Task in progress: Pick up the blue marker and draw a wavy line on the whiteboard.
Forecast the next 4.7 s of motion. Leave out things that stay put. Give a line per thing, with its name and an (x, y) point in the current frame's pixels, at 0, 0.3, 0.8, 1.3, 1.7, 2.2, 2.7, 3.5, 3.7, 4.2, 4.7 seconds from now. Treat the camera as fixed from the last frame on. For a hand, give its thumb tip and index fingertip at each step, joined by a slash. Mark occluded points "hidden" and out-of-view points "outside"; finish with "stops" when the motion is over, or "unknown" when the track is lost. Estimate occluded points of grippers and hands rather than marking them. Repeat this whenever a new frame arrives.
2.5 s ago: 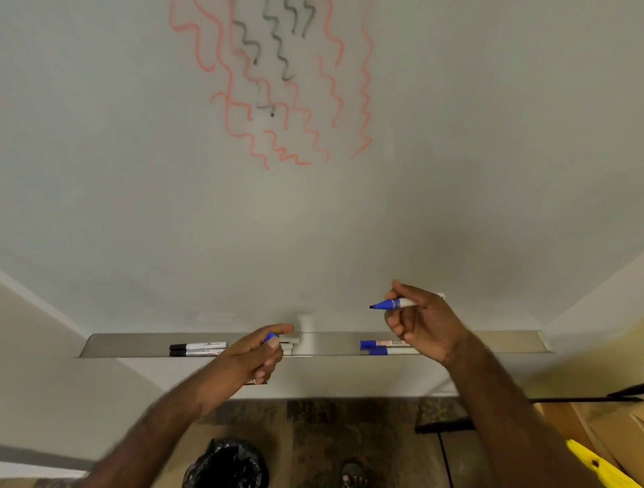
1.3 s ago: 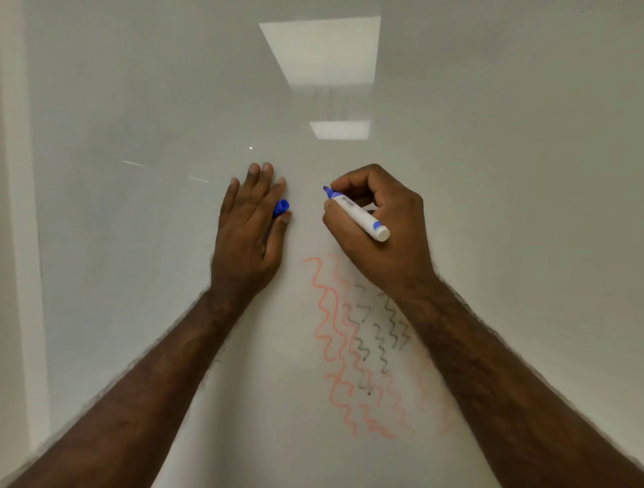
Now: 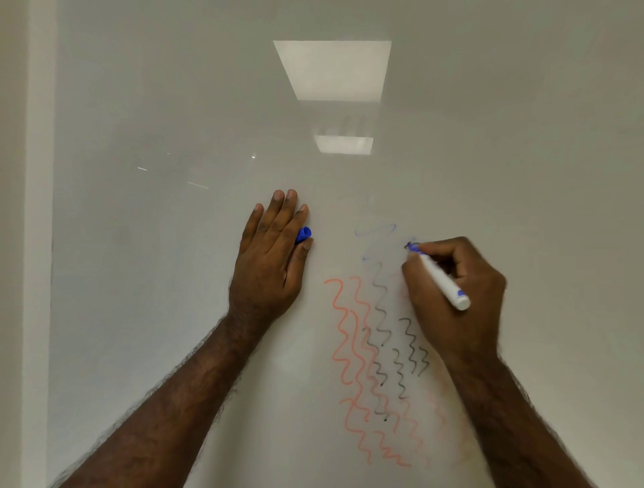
white marker with blue tip and blue end label: (439, 276) (457, 317) (423, 367) (496, 384) (494, 413) (493, 438) outside (511, 286) (539, 284) outside outside
round blue marker cap: (303, 234) (305, 238) (310, 242) (317, 264) (312, 282) (315, 308) (316, 329) (326, 338) (326, 338) (328, 350) outside
left hand: (301, 239)/(296, 204) (300, 240)/(295, 207) (298, 242)/(292, 209) (297, 256)/(290, 224) (292, 270)/(284, 238) (289, 288)/(281, 257) (287, 304)/(277, 272) (287, 316)/(275, 283) (286, 317)/(275, 284) (287, 326)/(273, 294) outside/(314, 454)
right hand: (414, 260)/(417, 256) (422, 304)/(428, 298) (396, 347)/(401, 338) (459, 358)/(470, 359) (463, 385)/(470, 382) (466, 404)/(477, 406) (446, 457)/(457, 462) (479, 257)/(487, 251) (509, 270)/(516, 272) (470, 477)/(492, 475) outside

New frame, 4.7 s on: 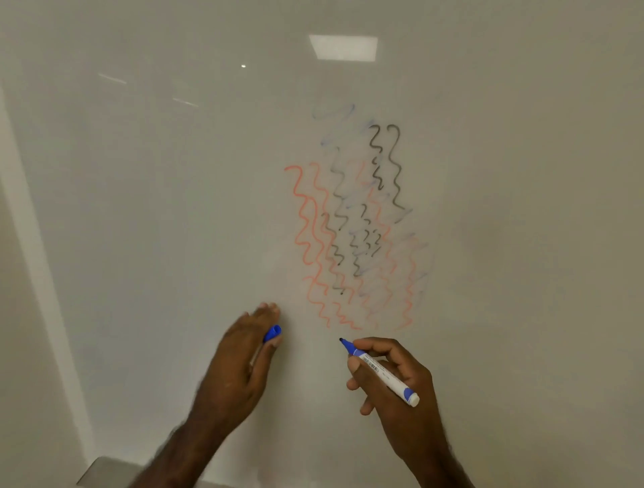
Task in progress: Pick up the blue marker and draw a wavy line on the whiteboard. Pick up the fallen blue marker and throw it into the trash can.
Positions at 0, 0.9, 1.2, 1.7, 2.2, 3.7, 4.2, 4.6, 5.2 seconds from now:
white marker with blue tip and blue end label: (380, 372) (289, 435) (261, 438) outside outside outside stops
round blue marker cap: (272, 333) (246, 458) (223, 465) outside outside outside stops
left hand: (274, 345)/(277, 315) (240, 469)/(252, 436) (213, 482)/(224, 451) outside outside outside outside outside outside
right hand: (350, 365)/(355, 352) (261, 427)/(259, 448) (226, 434)/(225, 461) outside outside outside outside outside outside

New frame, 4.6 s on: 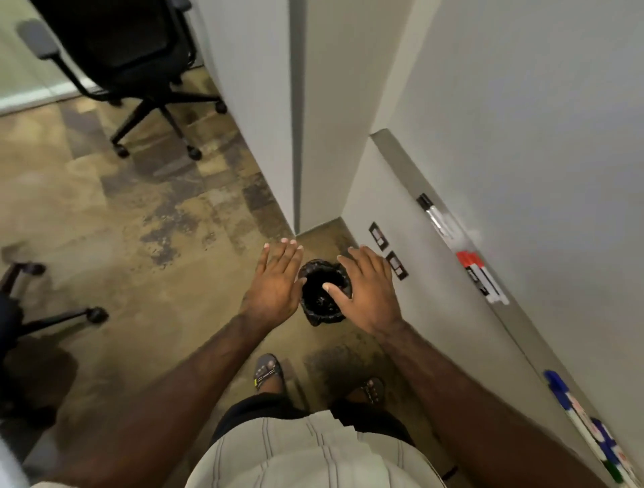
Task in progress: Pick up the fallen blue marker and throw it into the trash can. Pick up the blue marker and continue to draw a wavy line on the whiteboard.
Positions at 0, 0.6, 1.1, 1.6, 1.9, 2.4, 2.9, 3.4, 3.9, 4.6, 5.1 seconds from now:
white marker with blue tip and blue end label: (250, 331) (250, 331) (250, 331) (250, 331) (244, 333) (242, 332) (268, 310) (316, 288) (305, 288) hidden hidden
round blue marker cap: (239, 335) (239, 335) (239, 335) (239, 335) (236, 335) (234, 335) (258, 306) (309, 283) (305, 281) hidden hidden
left hand: (298, 279)/(293, 249) (209, 301)/(199, 280) (219, 334)/(208, 320) (234, 342)/(223, 330) (236, 347)/(224, 335) (235, 351)/(223, 339) (248, 334)/(236, 322) (277, 313)/(266, 298) (281, 306)/(274, 288) (334, 287)/(340, 256) (476, 331)/(495, 295)
right hand: (324, 281)/(339, 257) (238, 302)/(250, 278) (249, 324)/(248, 311) (254, 332)/(253, 324) (251, 337)/(251, 330) (253, 329)/(253, 327) (278, 317)/(279, 315) (320, 297)/(325, 296) (317, 296)/(326, 291) (383, 303)/(400, 299) (521, 372)/(549, 378)

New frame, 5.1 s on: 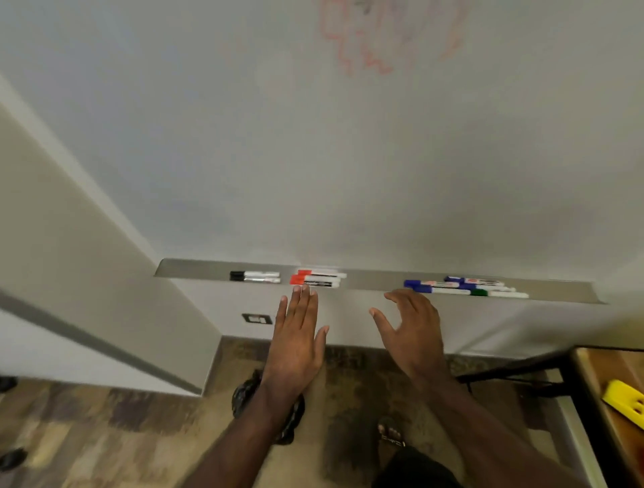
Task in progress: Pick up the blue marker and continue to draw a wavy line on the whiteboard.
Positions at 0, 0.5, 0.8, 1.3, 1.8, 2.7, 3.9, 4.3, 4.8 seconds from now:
blue marker with red-printed white barrel: (431, 284) (431, 284) (431, 284) (432, 284) (438, 271) (511, 177) outside outside outside
blue marker cap with clip: (412, 284) (412, 284) (412, 284) (415, 279) (419, 274) (447, 182) hidden outside outside
left hand: (325, 325)/(311, 292) (414, 286)/(411, 261) (414, 292)/(419, 273) (412, 289)/(421, 275) (421, 277)/(425, 269) (452, 168)/(461, 167) unknown
right hand: (374, 313)/(388, 297) (457, 283)/(463, 273) (456, 285)/(454, 275) (451, 282)/(452, 269) (461, 270)/(467, 269) (516, 141)/(501, 163) outside outside outside

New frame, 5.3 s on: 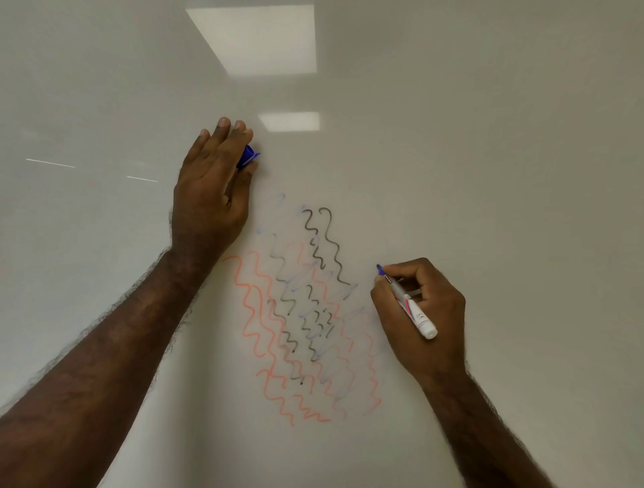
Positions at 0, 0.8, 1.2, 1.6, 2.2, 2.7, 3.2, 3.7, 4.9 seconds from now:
blue marker with red-printed white barrel: (406, 302) (427, 330) (420, 357) (417, 368) (421, 392) (369, 485) outside outside outside
blue marker cap with clip: (248, 156) (249, 169) (234, 221) (227, 261) (246, 334) (288, 480) outside outside outside
left hand: (244, 162)/(235, 128) (246, 171)/(235, 139) (228, 227)/(219, 195) (225, 264)/(213, 235) (249, 345)/(239, 313) outside/(290, 454) outside outside outside
right hand: (391, 277)/(393, 273) (403, 307)/(407, 302) (403, 330)/(407, 325) (395, 343)/(400, 338) (387, 373)/(397, 369) (342, 487)/(336, 480) outside outside outside

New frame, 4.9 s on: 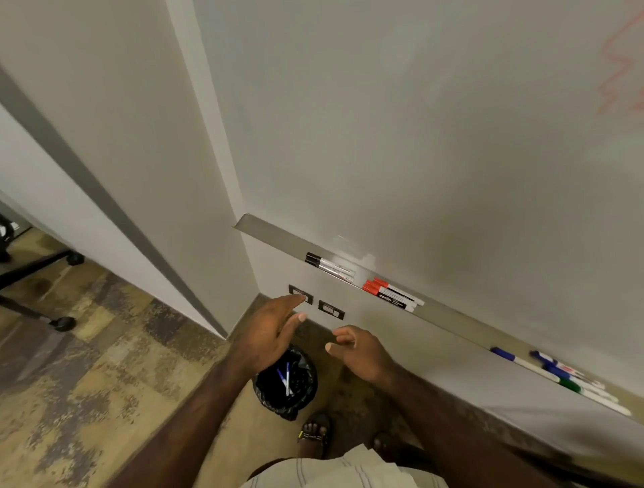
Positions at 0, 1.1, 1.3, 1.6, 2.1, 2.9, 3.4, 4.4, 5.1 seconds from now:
blue marker with plain white barrel: (524, 364) (524, 364) (532, 369) (527, 370) (577, 364) outside outside outside hidden
blue marker cap: (502, 354) (502, 354) (508, 354) (518, 353) (534, 351) (616, 363) (614, 345) outside hidden
left hand: (303, 311)/(305, 295) (541, 372)/(533, 354) (532, 370)/(531, 354) (523, 367)/(526, 358) (561, 361)/(568, 361) outside outside outside unknown
right hand: (327, 347)/(333, 334) (562, 384)/(567, 375) (572, 383)/(577, 373) (581, 386)/(582, 375) (620, 372)/(597, 385) outside/(612, 347) outside/(617, 339) outside unknown

